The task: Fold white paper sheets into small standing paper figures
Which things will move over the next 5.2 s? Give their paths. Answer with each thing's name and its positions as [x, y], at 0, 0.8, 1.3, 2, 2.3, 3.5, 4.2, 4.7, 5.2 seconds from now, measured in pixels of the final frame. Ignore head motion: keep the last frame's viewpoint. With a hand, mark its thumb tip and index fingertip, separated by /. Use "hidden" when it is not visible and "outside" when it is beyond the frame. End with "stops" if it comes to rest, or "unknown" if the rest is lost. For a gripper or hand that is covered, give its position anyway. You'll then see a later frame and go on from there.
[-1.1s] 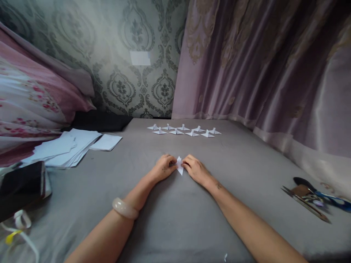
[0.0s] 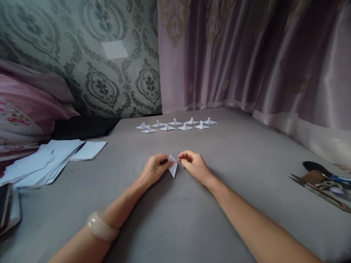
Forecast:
left hand: [173, 162]/[173, 165] [173, 166]/[177, 164] [175, 163]/[177, 165] [176, 164]/[177, 165] [177, 164]/[177, 165] [176, 164]/[175, 165] [171, 157]/[172, 156] [163, 165]/[172, 156] [166, 165]/[169, 157]
right hand: [182, 161]/[178, 159] [176, 160]/[177, 166] [175, 160]/[176, 166] [177, 163]/[180, 164] [176, 163]/[180, 163] [179, 164]/[181, 164] [172, 165]/[173, 167] [177, 162]/[175, 163] [173, 168]/[175, 166]

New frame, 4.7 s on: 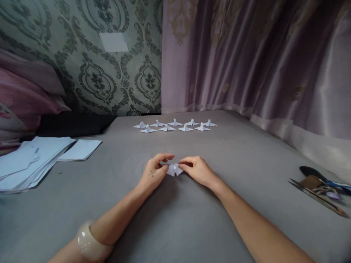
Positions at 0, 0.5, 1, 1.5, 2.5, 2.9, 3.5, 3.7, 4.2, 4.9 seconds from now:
left hand: [165, 168]/[175, 158] [168, 167]/[171, 159] [173, 167]/[175, 167] [173, 167]/[176, 169] [174, 166]/[176, 169] [175, 166]/[177, 170] stops
right hand: [180, 165]/[177, 165] [175, 171]/[177, 169] [179, 165]/[176, 164] [175, 162]/[175, 167] [176, 163]/[178, 168] [175, 164]/[180, 168] [177, 165]/[181, 169] [177, 166]/[182, 169] [178, 169]/[184, 170] [181, 166]/[184, 169]

